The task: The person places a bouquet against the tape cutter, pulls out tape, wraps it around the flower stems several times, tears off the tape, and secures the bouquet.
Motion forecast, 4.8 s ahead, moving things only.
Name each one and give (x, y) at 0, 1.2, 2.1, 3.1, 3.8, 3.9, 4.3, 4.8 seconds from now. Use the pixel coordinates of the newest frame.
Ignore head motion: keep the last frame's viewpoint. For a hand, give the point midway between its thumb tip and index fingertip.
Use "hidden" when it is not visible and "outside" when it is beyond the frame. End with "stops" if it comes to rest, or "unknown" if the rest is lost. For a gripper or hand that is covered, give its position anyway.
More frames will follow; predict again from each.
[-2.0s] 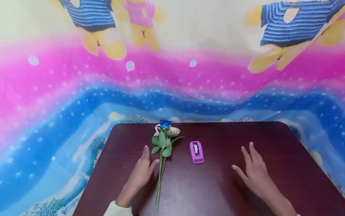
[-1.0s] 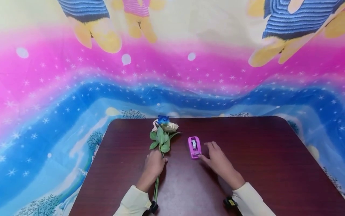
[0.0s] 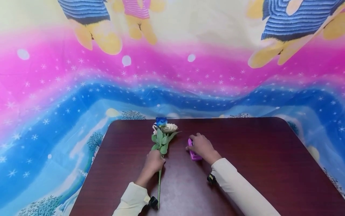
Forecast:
bouquet of blue and cream flowers: (162, 144) (155, 142) (158, 155) (161, 151) (162, 149) stops
pink tape dispenser: (195, 149) (195, 146) (193, 141) (193, 137) stops
left hand: (163, 161) (172, 150) (180, 152) (182, 148) stops
right hand: (190, 144) (189, 141) (189, 135) (197, 142) stops

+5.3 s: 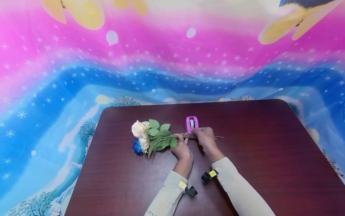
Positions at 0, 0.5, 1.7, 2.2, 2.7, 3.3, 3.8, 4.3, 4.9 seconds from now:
strip of clear tape: hidden hidden (192, 137) (192, 137) (192, 138) (193, 140) (194, 145) (197, 154) (197, 156)
right hand: (194, 131) (193, 131) (192, 143) (194, 141) (194, 145) (194, 150) (198, 159) (202, 178) (204, 183)

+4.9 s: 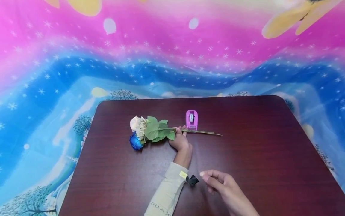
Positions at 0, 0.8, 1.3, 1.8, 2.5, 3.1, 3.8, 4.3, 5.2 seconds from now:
bouquet of blue and cream flowers: (158, 131) (158, 132) (155, 135) (161, 145) (161, 149) (159, 153) (160, 172) (160, 163) (160, 162)
strip of clear tape: (197, 151) (195, 153) (196, 156) (196, 161) (197, 162) (197, 162) (200, 168) (199, 165) (199, 162)
left hand: (179, 127) (178, 127) (177, 131) (186, 141) (189, 148) (189, 151) (193, 163) (194, 161) (195, 158)
right hand: (204, 177) (200, 183) (200, 178) (200, 173) (201, 173) (201, 174) (201, 176) (202, 168) (202, 163)

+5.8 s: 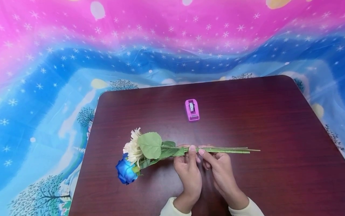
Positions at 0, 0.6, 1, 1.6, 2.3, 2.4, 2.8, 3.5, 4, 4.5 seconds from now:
bouquet of blue and cream flowers: (160, 151) (161, 153) (158, 155) (157, 151) (158, 151) (158, 151) (157, 150) (159, 149) (159, 148) (158, 144)
right hand: (203, 153) (203, 149) (209, 163) (203, 153) (199, 151) (199, 150) (198, 150) (208, 154) (205, 154) (206, 144)

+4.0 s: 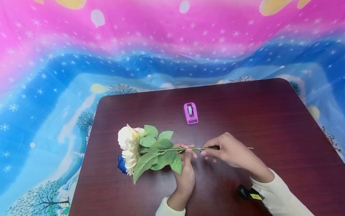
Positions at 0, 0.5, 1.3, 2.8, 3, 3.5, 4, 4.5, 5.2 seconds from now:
bouquet of blue and cream flowers: (158, 151) (157, 147) (156, 149) (157, 148) (158, 147) (158, 146) (158, 145) (159, 144) (158, 141)
strip of clear tape: (197, 150) (197, 147) (197, 147) (196, 145) (197, 143) (195, 144) (196, 143) stops
left hand: (190, 148) (189, 146) (190, 146) (190, 143) (190, 141) (190, 142) (189, 141) stops
right hand: (203, 156) (204, 146) (203, 151) (203, 147) (203, 144) (202, 143) (203, 148) (203, 142) (202, 142)

